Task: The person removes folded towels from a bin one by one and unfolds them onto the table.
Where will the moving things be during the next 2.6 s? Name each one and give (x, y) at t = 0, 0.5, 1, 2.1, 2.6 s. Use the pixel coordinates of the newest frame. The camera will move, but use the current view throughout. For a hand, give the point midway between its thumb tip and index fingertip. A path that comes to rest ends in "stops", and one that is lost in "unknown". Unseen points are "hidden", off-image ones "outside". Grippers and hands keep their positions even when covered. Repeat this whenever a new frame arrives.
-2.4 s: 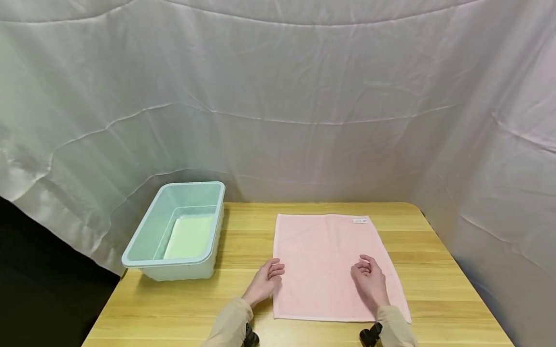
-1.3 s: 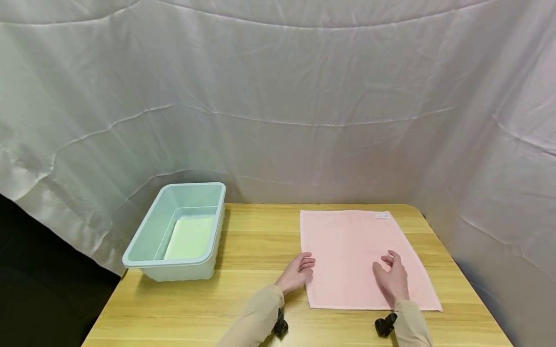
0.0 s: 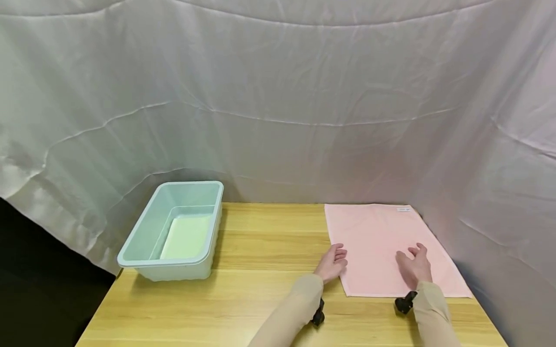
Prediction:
left hand: (347, 253) (348, 250) (334, 248) (263, 228) (211, 216)
right hand: (411, 246) (409, 245) (397, 244) (372, 235) (355, 233)

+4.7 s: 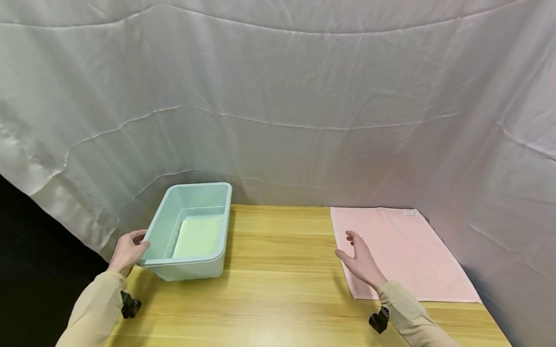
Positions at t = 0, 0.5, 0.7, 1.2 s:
light blue plastic bin: (189, 231) (197, 233) (203, 234) (220, 239)
light green towel: (199, 237) (207, 239) (211, 240) (227, 245)
left hand: (149, 237) (160, 240) (165, 242) (184, 249)
right hand: (344, 241) (341, 241) (340, 241) (329, 239)

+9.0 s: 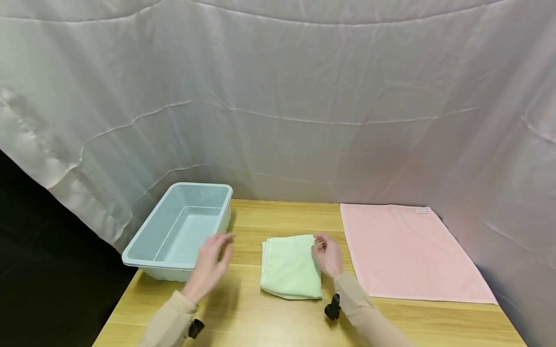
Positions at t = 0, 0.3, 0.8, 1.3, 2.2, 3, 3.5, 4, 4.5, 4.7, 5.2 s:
left hand: (234, 241) (260, 259) (270, 258) (268, 257) (264, 262) (263, 262) (262, 261) (262, 260) (269, 255) (270, 254) (256, 253)
right hand: (314, 242) (300, 260) (299, 262) (294, 262) (273, 279) (275, 280) (277, 276) (287, 269) (298, 260) (305, 255) (330, 255)

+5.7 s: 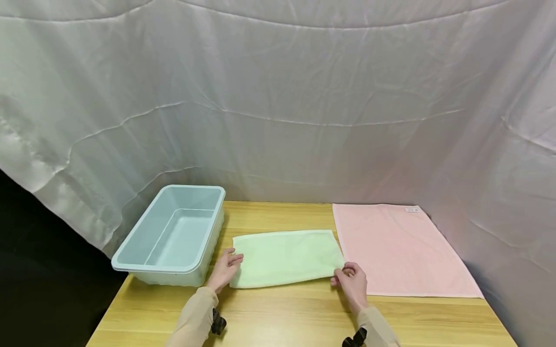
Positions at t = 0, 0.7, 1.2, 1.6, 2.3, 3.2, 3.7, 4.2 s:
left hand: (239, 255) (255, 253) (255, 255) (255, 257) (251, 262) (253, 264) (258, 266) (268, 273)
right hand: (340, 268) (309, 267) (306, 269) (307, 268) (302, 266) (301, 255) (301, 250) (300, 246)

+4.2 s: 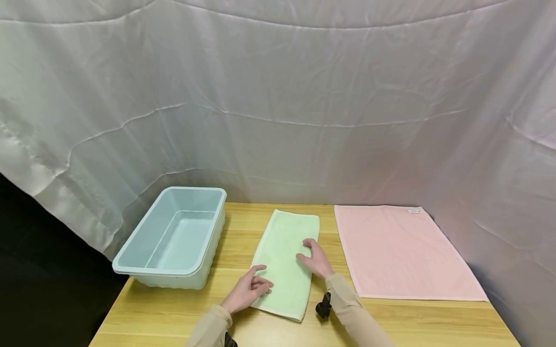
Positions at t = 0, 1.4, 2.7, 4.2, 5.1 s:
left hand: (269, 275) (258, 266) (251, 266) stops
right hand: (301, 248) (286, 261) (267, 267) (272, 259) (277, 268)

